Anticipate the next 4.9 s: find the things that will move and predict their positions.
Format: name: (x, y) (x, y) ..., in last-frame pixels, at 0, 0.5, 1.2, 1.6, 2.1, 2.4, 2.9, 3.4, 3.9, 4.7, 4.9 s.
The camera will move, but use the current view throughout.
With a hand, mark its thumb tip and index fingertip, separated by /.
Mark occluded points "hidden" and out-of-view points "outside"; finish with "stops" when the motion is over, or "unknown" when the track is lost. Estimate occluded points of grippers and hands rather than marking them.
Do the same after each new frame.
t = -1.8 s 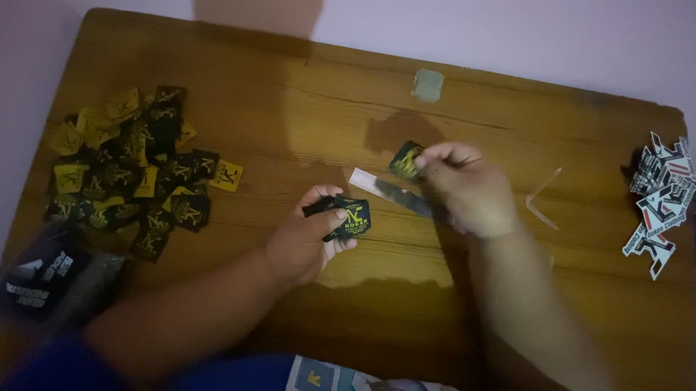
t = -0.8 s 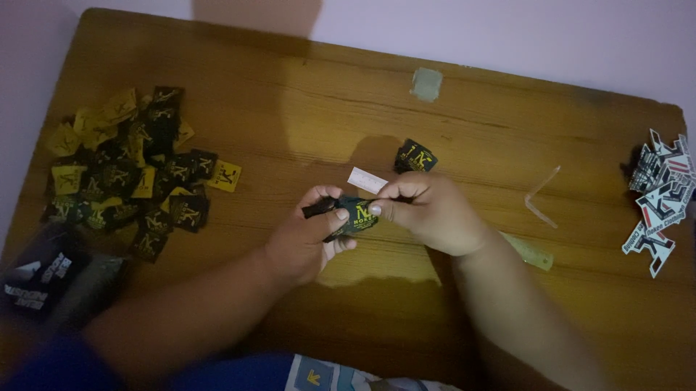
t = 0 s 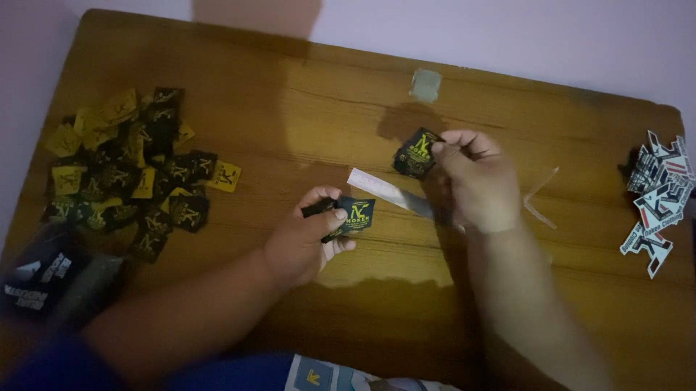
black label with yellow logo: (356, 214) (355, 215) (385, 183) (420, 151) (416, 156) (415, 156) (415, 158) (417, 157) (417, 157) hidden hidden
black label with yellow logo: hidden hidden (352, 215) (352, 216) (353, 216) (352, 217) (354, 217) (349, 220) (354, 222) (416, 158) (412, 161)
right hand: (436, 149)/(438, 146) (416, 159)/(420, 159) (401, 181)/(398, 174) (439, 143)/(433, 153) (431, 144)/(430, 145) (434, 146)/(429, 149) (434, 145)/(430, 146) (367, 220)/(360, 208) (370, 212)/(362, 207) (396, 181)/(422, 119) (401, 177)/(411, 132)

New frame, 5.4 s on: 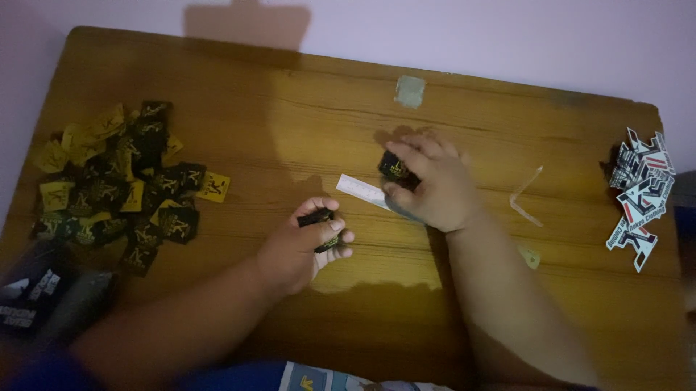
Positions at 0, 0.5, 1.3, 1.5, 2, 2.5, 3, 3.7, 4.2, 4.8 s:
black label with yellow logo: hidden hidden (339, 225) (340, 223) (342, 217) (355, 216) (409, 163) (404, 163) hidden hidden
black label with yellow logo: hidden hidden hidden hidden hidden (335, 222) (337, 224) (344, 220) (406, 159) (404, 163)
right hand: (386, 191)/(386, 143) (375, 186)/(379, 163) (346, 214)/(343, 205) (348, 214)/(345, 208) (355, 210)/(353, 203) (368, 207)/(361, 195) (428, 160)/(424, 161) (371, 209)/(367, 191) (414, 159)/(413, 156) (357, 221)/(355, 197)

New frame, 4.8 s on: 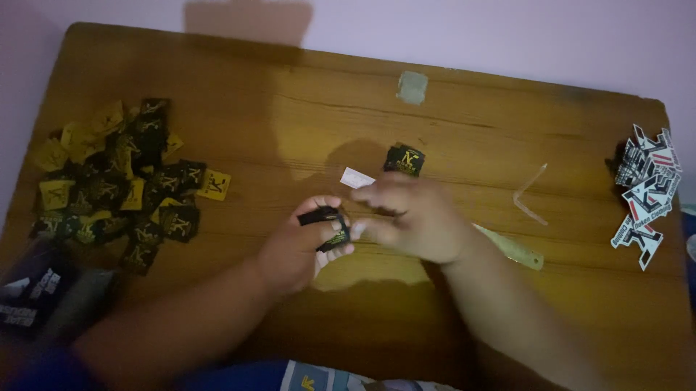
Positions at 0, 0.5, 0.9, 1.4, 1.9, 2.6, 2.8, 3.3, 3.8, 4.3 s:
black label with yellow logo: hidden (351, 221) (409, 160) (407, 161) (407, 161) (407, 161) (407, 161) (407, 161) (407, 161) hidden
black label with yellow logo: hidden hidden hidden hidden hidden (343, 217) (343, 214) (345, 214) (359, 201) (407, 162)
right hand: (357, 219)/(356, 195) (365, 209)/(357, 205) (427, 147)/(428, 153) (345, 239)/(344, 218) (343, 226)/(345, 217) (353, 216)/(350, 205) (357, 213)/(356, 204) (365, 210)/(360, 195) (366, 206)/(363, 185) (412, 167)/(413, 151)

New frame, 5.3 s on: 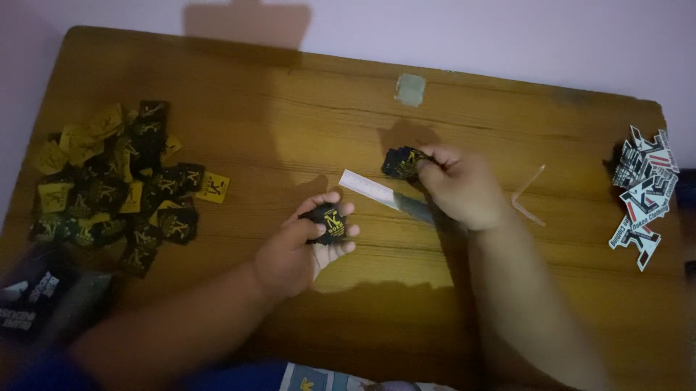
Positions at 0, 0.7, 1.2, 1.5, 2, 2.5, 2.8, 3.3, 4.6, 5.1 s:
black label with yellow logo: (332, 224) (343, 226) (345, 223) (342, 221) (409, 159) (403, 162) (410, 163) hidden hidden hidden
black label with yellow logo: hidden hidden hidden hidden (338, 226) (343, 226) (346, 228) (408, 163) hidden hidden
left hand: (327, 230)/(335, 201) (344, 235)/(344, 208) (339, 224)/(339, 202) (334, 224)/(334, 203) (332, 227)/(335, 206) (331, 226)/(333, 206) (339, 226)/(340, 207) (338, 224)/(339, 207) (333, 218)/(338, 205) (332, 219)/(338, 206)
right hand: (413, 165)/(413, 154) (349, 228)/(344, 205) (358, 218)/(358, 215) (356, 217)/(358, 213) (422, 155)/(424, 155) (407, 159)/(410, 145) (353, 226)/(351, 211) (413, 158)/(426, 132) (436, 149)/(433, 154) (431, 146)/(427, 155)

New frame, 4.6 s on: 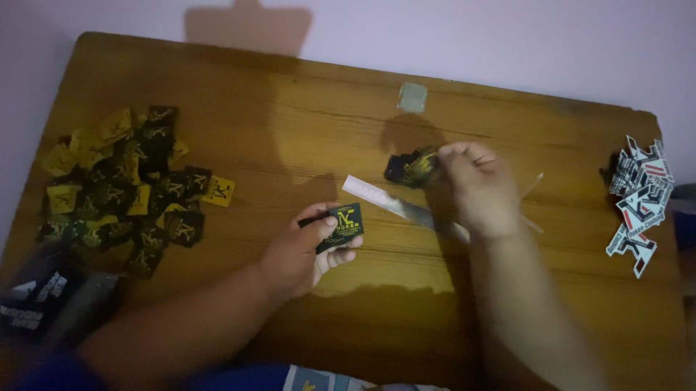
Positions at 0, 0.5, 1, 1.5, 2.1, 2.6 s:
black label with yellow logo: (346, 220) (346, 223) (344, 225) (344, 227) (347, 227) (344, 236)
right hand: (437, 156)/(433, 161) (432, 154)/(428, 162) (432, 162)/(431, 165) (430, 157)/(429, 155) (431, 159)/(430, 153) (355, 233)/(351, 227)

